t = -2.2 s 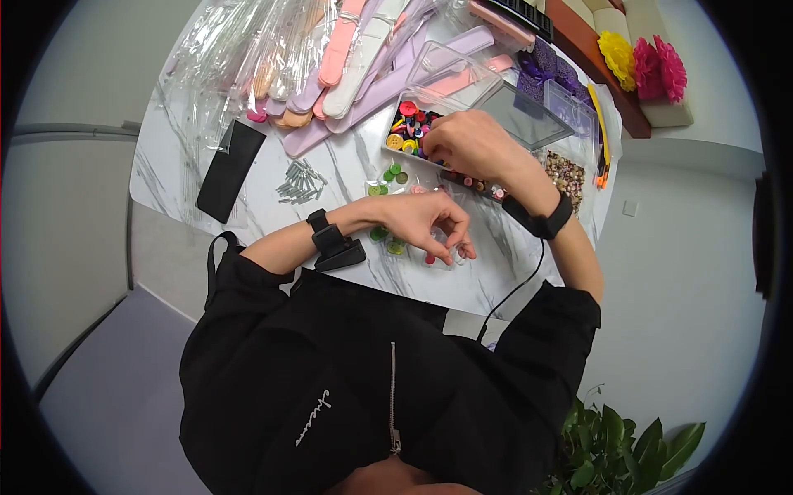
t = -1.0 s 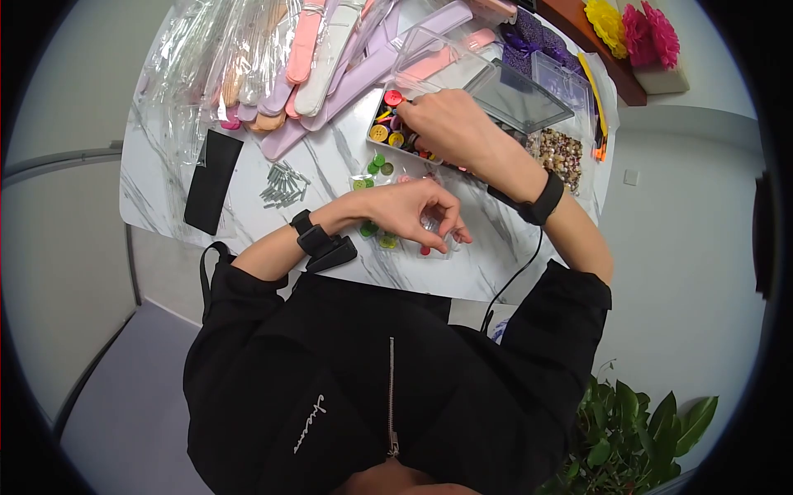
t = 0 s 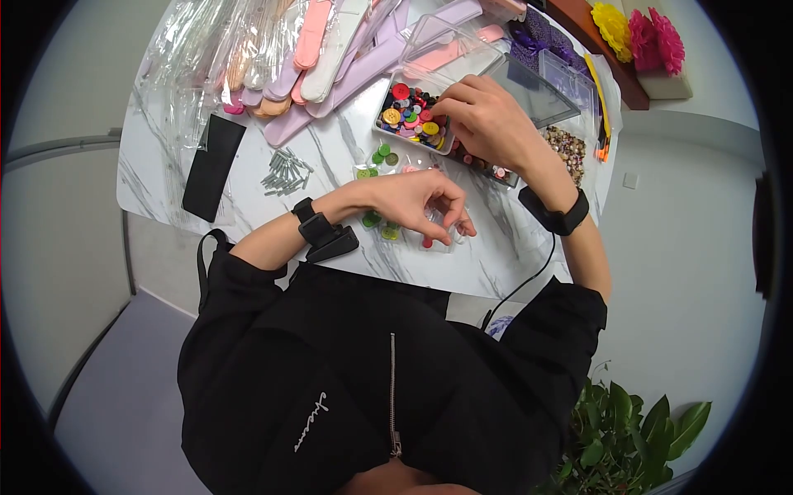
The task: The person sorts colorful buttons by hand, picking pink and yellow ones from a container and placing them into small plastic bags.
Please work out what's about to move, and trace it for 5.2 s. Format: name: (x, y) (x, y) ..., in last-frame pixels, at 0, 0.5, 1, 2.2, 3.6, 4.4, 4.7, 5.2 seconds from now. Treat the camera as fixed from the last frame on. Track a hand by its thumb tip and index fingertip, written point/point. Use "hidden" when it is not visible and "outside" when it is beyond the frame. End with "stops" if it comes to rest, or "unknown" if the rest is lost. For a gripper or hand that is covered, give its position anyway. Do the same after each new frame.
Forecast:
right hand: (456, 119)/(442, 110) (421, 114)/(411, 97) (435, 123)/(419, 112) (409, 96)/(413, 91) (443, 89)/(440, 83) (427, 103)/(417, 95) (429, 96)/(412, 91) (476, 75)/(453, 73)

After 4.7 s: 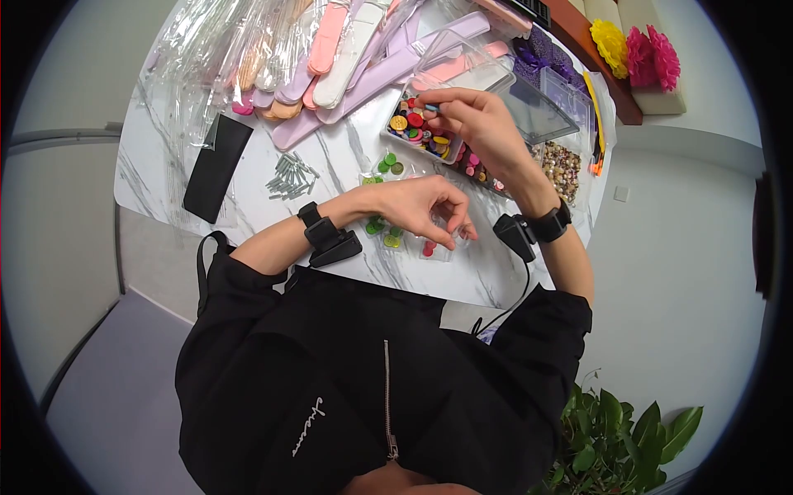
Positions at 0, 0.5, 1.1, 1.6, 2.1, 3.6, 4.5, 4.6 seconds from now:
right hand: (440, 109)/(423, 103) (486, 91)/(464, 88) (446, 131)/(442, 123) (468, 140)/(458, 133) (445, 130)/(435, 124) (451, 121)/(448, 115) (435, 115)/(433, 108) (435, 116)/(433, 107)

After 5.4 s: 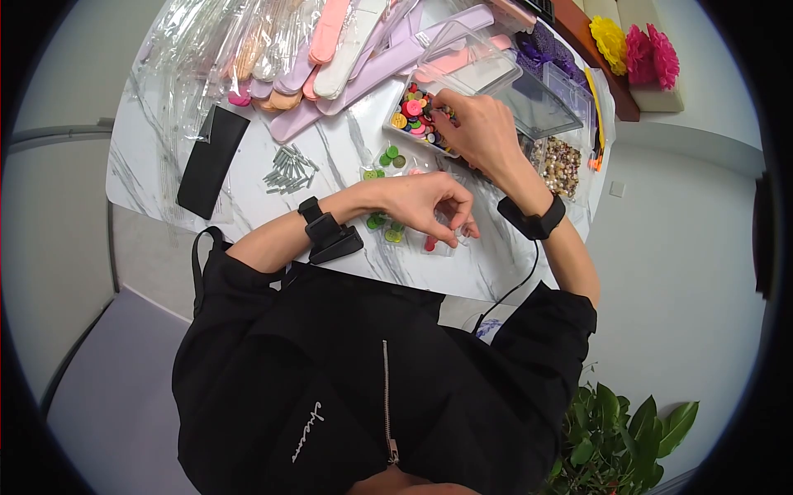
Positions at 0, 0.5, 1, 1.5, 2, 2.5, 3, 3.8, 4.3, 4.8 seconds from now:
small clear zip bag: (462, 238) (470, 226) (475, 215) (480, 201) (470, 197) (481, 190) (476, 190) (482, 207) (479, 204) (477, 201)
small blue buttons: hidden hidden (518, 178) hidden hidden hidden hidden hidden (477, 212) (470, 205)
left hand: (452, 247)/(447, 228) (460, 234)/(452, 220) (465, 224)/(458, 209) (475, 214)/(466, 196) (472, 211)/(464, 193) (476, 196)/(469, 179) (470, 180)/(473, 169) (475, 204)/(477, 201) (483, 198)/(489, 204) (478, 199)/(480, 191)
right hand: (444, 115)/(443, 106) (488, 112)/(469, 113) (536, 160)/(497, 136) (509, 189)/(508, 142) (491, 204)/(493, 142) (499, 188)/(488, 148) (489, 195)/(497, 184) (486, 201)/(492, 207) (497, 188)/(489, 187) (486, 187)/(484, 186)

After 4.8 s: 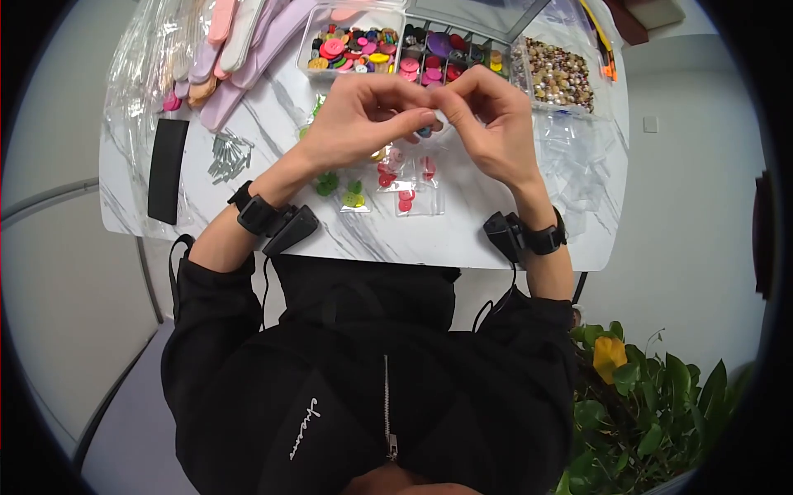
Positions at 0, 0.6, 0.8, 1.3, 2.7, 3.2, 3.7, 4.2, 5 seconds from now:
small clear zip bag: (432, 123) (493, 117) (450, 134) (411, 124) stops
small blue buttons: (425, 130) (490, 121) (447, 136) (410, 126) stops
small clear zip bag: hidden hidden hidden hidden hidden (416, 125) (429, 144) (436, 148) (433, 215)
left hand: (428, 116)/(435, 110) (276, 27)/(346, 17) (277, 33)/(348, 33) (359, 82)/(403, 97) (424, 145)/(425, 134) (403, 123)/(407, 112) (424, 170)/(430, 122) (431, 168)/(443, 97) (423, 234)/(452, 190)
right hand: (436, 98)/(434, 99) (527, 85)/(519, 87) (467, 105)/(465, 107) (437, 122)/(433, 105) (431, 132)/(419, 120) (426, 122)/(439, 105) (450, 145)/(452, 128) (449, 153)/(448, 139) (439, 74)/(425, 56)

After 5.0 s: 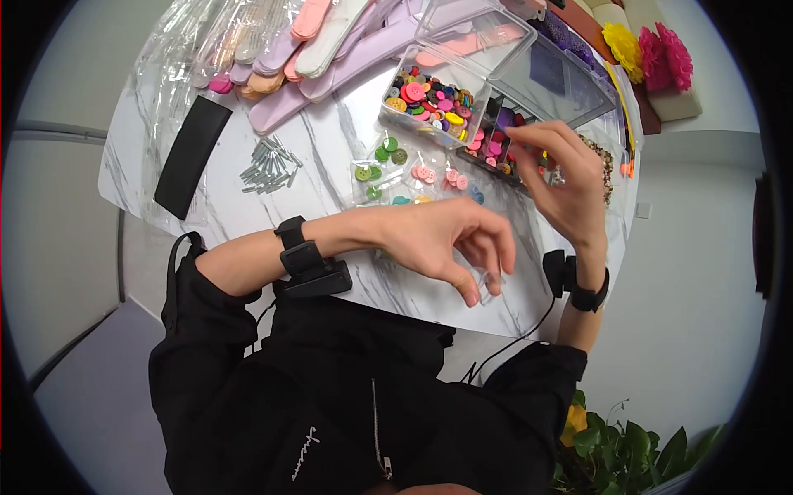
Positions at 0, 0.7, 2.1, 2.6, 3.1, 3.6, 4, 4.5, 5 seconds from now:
large yellow buttons: (454, 119) (454, 119) (454, 119) (447, 111) (441, 104) (424, 81) (442, 72) hidden hidden
left hand: (472, 303)/(505, 268) (465, 306)/(493, 283) stops
right hand: (517, 159)/(514, 140) (437, 112)/(422, 97) (451, 92)/(447, 81) (464, 108)/(461, 102) (450, 95)/(449, 96) (430, 84)/(421, 78) (438, 56)/(422, 57) (454, 90)/(447, 100) (477, 128)/(473, 129)

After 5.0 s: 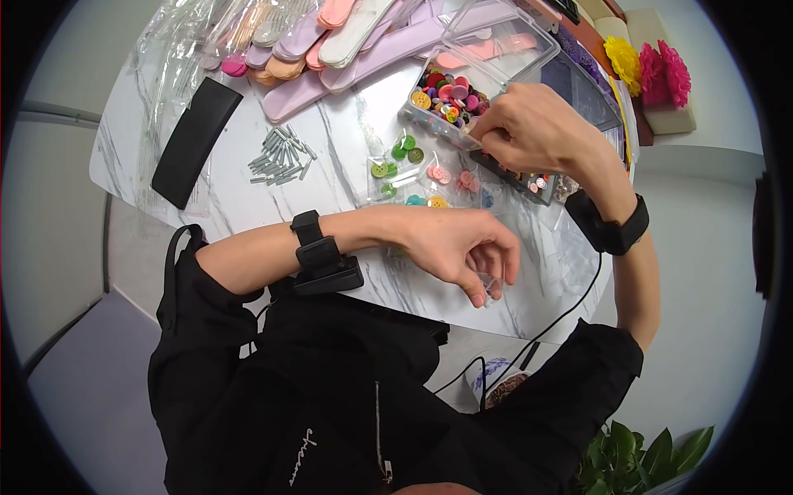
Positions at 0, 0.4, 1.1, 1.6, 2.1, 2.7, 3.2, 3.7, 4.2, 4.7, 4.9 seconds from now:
small clear zip bag: (490, 287) (490, 286) (502, 277) (524, 221) (525, 219) (518, 221) (519, 226) (516, 200) (517, 198) (524, 189) (525, 194)
large yellow buttons: hidden hidden hidden (603, 237) (584, 226) (559, 211) (537, 228) (521, 195) (522, 197) (528, 186) (527, 192)
large yellow button: hidden (482, 141) (518, 139) (548, 224) (518, 219) (503, 233) (507, 219) (511, 206) (510, 206) (516, 198) (515, 201)
right hand: (497, 134)/(491, 134) (504, 142)/(493, 134) (529, 140)/(531, 134) (559, 224)/(562, 216) (559, 207)/(547, 196) (553, 217)/(570, 137) (535, 230)/(565, 148) (530, 205)/(540, 185) (531, 203)/(536, 193) (536, 201)/(540, 191) (539, 204)/(543, 189)

